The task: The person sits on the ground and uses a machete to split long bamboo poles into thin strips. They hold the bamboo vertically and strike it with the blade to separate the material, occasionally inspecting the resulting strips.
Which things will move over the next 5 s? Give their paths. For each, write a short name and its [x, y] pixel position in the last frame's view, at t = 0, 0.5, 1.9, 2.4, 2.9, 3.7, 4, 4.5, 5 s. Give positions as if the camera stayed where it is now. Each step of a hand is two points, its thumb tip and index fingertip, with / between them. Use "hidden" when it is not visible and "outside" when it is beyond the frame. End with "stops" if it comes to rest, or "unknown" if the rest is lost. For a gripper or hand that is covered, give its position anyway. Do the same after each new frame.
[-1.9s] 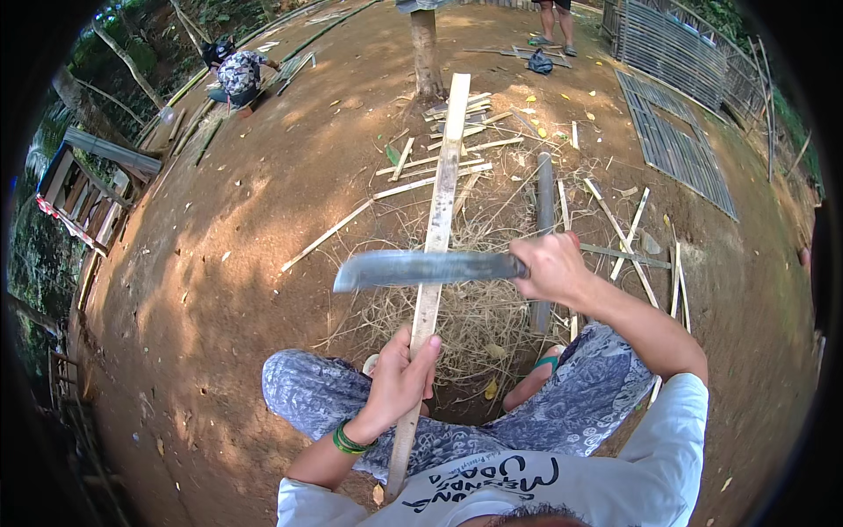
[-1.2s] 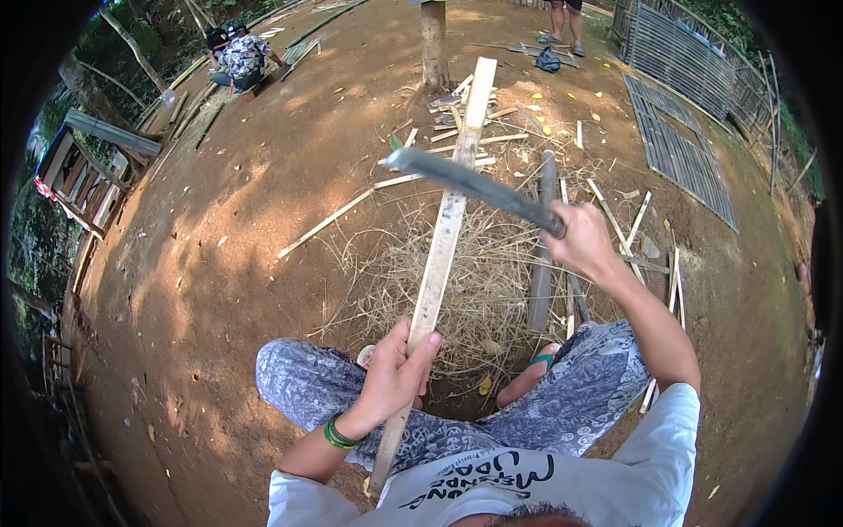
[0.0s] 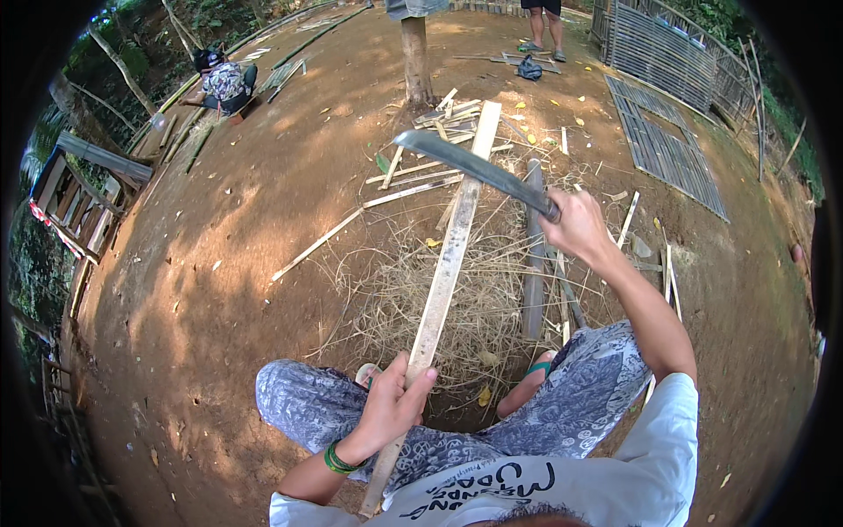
machete: [482, 171] [489, 170] [471, 210] [572, 140] [461, 228] [473, 184] [453, 249] [505, 166] [597, 115]
bamboo strip with pale face and gray back: [440, 292] [439, 299] [434, 311] [423, 306] [422, 282] [415, 230] [451, 228] [459, 252] [483, 283]
left hand: [432, 370]/[426, 376] [430, 378]/[422, 385] [410, 396]/[414, 411] [379, 404]/[390, 427] [385, 345]/[398, 382] [396, 274]/[443, 290] [428, 288]/[465, 283] [418, 343]/[450, 340] [394, 391]/[423, 396]
right hand: [547, 216]/[551, 218] [553, 217]/[553, 216] [541, 231]/[541, 230] [580, 198]/[589, 208] [538, 250]/[542, 247] [535, 237]/[541, 233] [537, 259]/[541, 251] [572, 207]/[579, 216] [603, 180]/[606, 193]

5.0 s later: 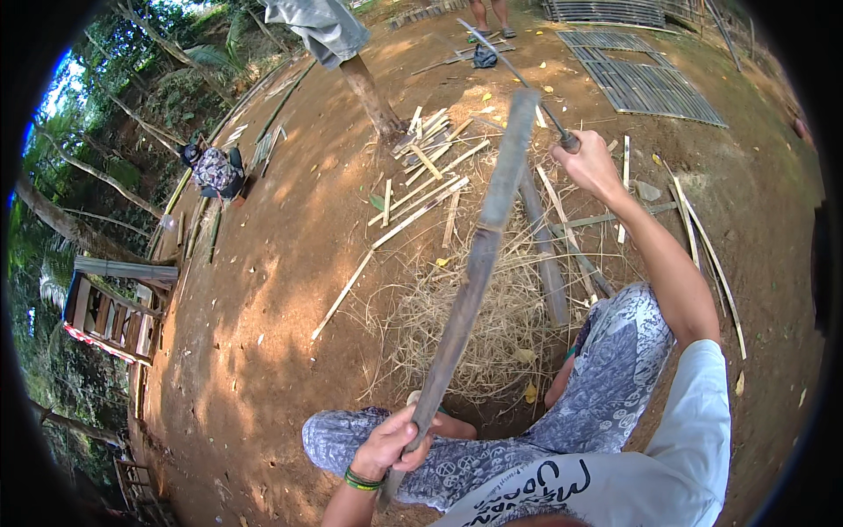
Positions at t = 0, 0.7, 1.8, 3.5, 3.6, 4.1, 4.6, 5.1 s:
machete: [524, 87] [527, 104] [738, 295] [638, 252] [642, 246] [652, 100] outside [277, 111]
bamboo strip with pale face and gray back: [468, 296] [397, 299] [677, 218] [694, 262] stops
bamboo strip with green back: [584, 261] [584, 261] [584, 261] [579, 245] [577, 242] [593, 192] [602, 167] [461, 183]
left hand: [404, 416]/[435, 415] [368, 326]/[347, 325] [350, 314]/[336, 273] [381, 307]/[375, 283] [382, 306]/[375, 281] [400, 308]/[395, 283] [405, 300]/[400, 277] [381, 278]/[366, 252]
right hand: [557, 149]/[567, 160] [547, 174]/[543, 167] [714, 306]/[710, 317] [641, 306]/[647, 300] [651, 290]/[656, 284] [695, 156]/[697, 136] [575, 15]/outside [338, 128]/[317, 106]

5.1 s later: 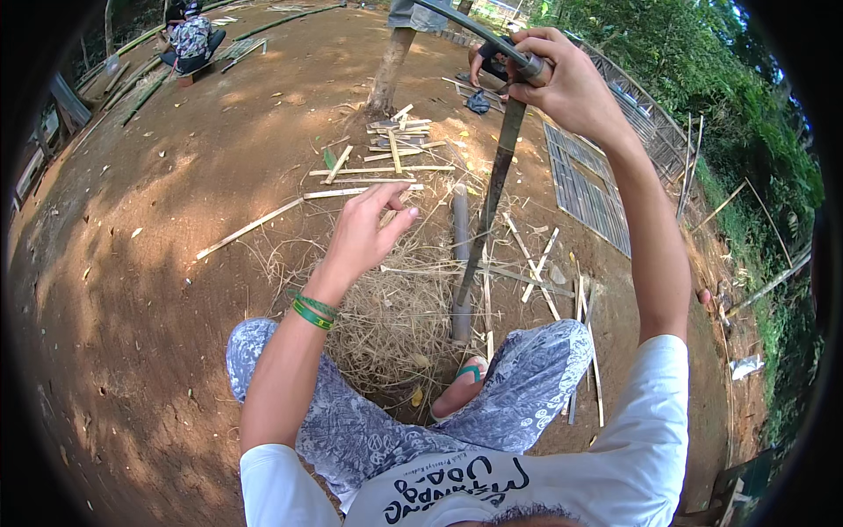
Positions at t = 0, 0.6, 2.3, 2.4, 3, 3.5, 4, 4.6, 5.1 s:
machete: [485, 32] outside [610, 52] [597, 60] [559, 110] [556, 114] [514, 134] [463, 181] [438, 177]
bamboo strip with green back: [497, 184] [433, 122] [434, 111] [434, 109] [487, 128] [460, 118] [409, 197] [372, 306] [352, 310]
left hand: [413, 215]/[406, 185] [401, 219]/[357, 168] [394, 215]/[386, 234] [397, 211]/[386, 229] [444, 232]/[429, 245] [418, 227]/[407, 245] [410, 261]/[405, 246] [376, 309]/[391, 312] [348, 289]/[381, 290]
right hand: [515, 88]/[515, 62] [466, 27]/outside [585, 85]/[586, 81] [570, 95]/[570, 92] [527, 128]/[522, 133] [516, 137]/[518, 138] [515, 178]/[518, 174] [479, 210]/[485, 214] [453, 217]/[464, 223]

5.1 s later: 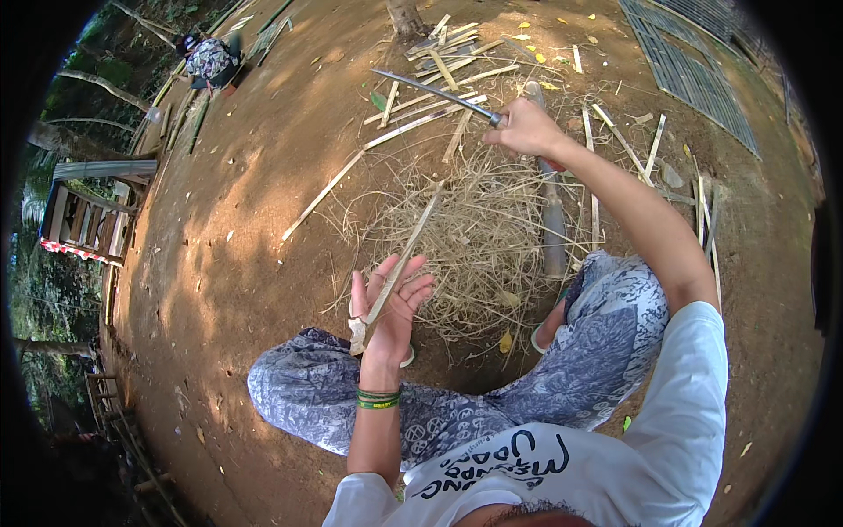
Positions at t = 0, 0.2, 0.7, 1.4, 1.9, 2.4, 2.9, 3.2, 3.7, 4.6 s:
machete: [452, 97] [447, 100] [450, 78] [403, 66] [370, 64] [384, 83] [351, 89] [300, 77] [459, 78] [358, 131]
bamboo strip with green back: [395, 274] [377, 245] [351, 159] [363, 157] [338, 155] [335, 154] [327, 164] [326, 172] [308, 172] [326, 178]
left hand: [354, 271]/[402, 258] [344, 265]/[382, 240] [361, 170]/[368, 183] [365, 167]/[374, 171] [350, 164]/[347, 156] [341, 164]/[342, 147] [315, 157]/[300, 162] [315, 151]/[298, 161] [281, 151]/[270, 166] [301, 165]/[288, 163]
right hand: [489, 139]/[507, 142] [482, 144]/[496, 147] [480, 133]/[497, 135] [463, 155]/[487, 170] [424, 152]/[451, 170] [433, 166]/[463, 182] [391, 178]/[424, 184] [332, 177]/[348, 161] [424, 176]/[439, 172] [385, 236]/[393, 255]

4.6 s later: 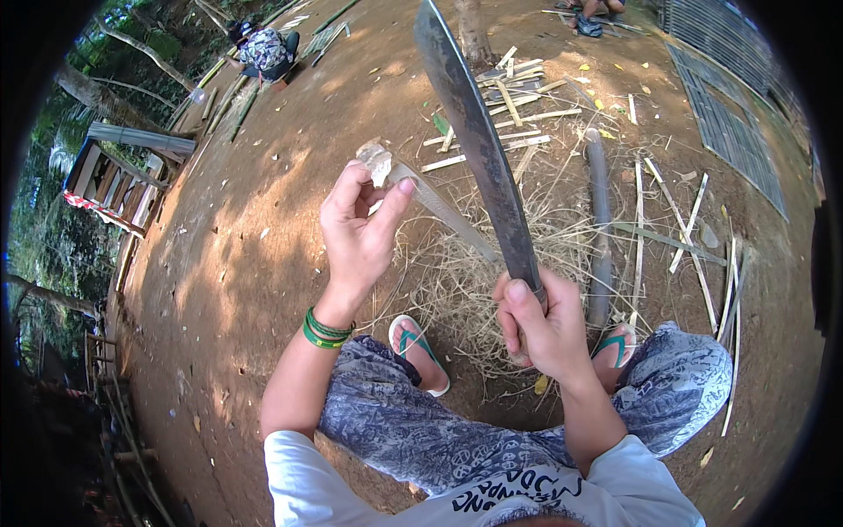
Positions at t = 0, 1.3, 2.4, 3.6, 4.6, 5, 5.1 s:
machete: [487, 165] [477, 222] [489, 223] [432, 243] [459, 262] [477, 275] [440, 277]
bamboo strip with green back: [435, 204] [413, 207] [438, 243] [484, 273] [469, 259] [463, 274] [460, 278]
left hand: [409, 184]/[393, 177] [383, 187]/[372, 162] [380, 213]/[395, 202] [431, 269]/[408, 253] [394, 258]/[386, 244] [382, 289]/[373, 273] [383, 300]/[376, 284]
right hand: [506, 283]/[499, 301] [474, 337]/[479, 339] [484, 345]/[486, 348] [471, 343]/[485, 342] [478, 325]/[492, 336] [488, 329]/[505, 342] [477, 340]/[496, 351]

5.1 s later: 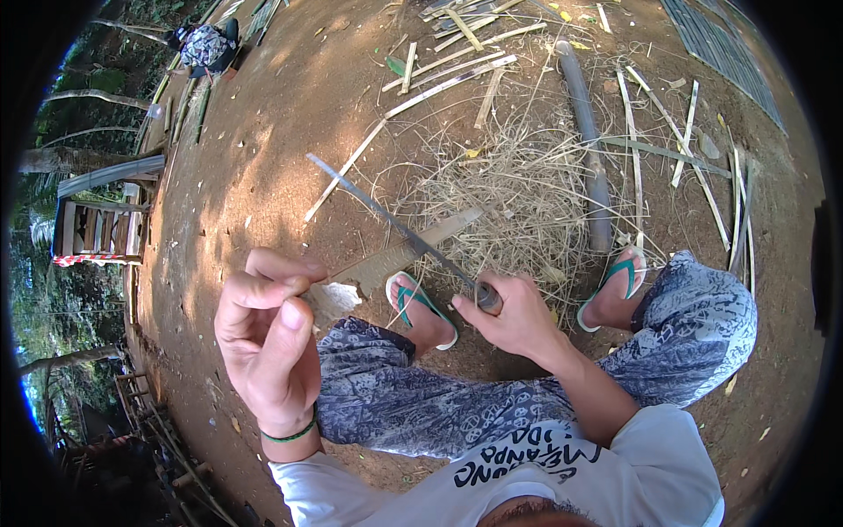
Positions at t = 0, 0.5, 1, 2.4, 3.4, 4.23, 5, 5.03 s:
machete: [408, 236] [389, 295] [463, 287] [466, 263] [466, 246] [381, 264] [439, 239] [424, 243]
bamboo strip with green back: [393, 258] [417, 307] [432, 347] [404, 323] [408, 317] [414, 303] [409, 291] [406, 290]
left hand: [300, 311]/[289, 292] [345, 389]/[333, 369] [392, 447]/[379, 421] [334, 429]/[327, 397] [340, 416]/[333, 396] [330, 376]/[326, 352] [307, 385]/[306, 357] [305, 387]/[305, 358]
right hand: [463, 299]/[488, 307] [473, 327]/[488, 326] [513, 337]/[526, 332] [513, 287]/[521, 285] [515, 269]/[521, 264] [442, 368]/[462, 363] [463, 302]/[474, 300] [457, 308]/[468, 305]

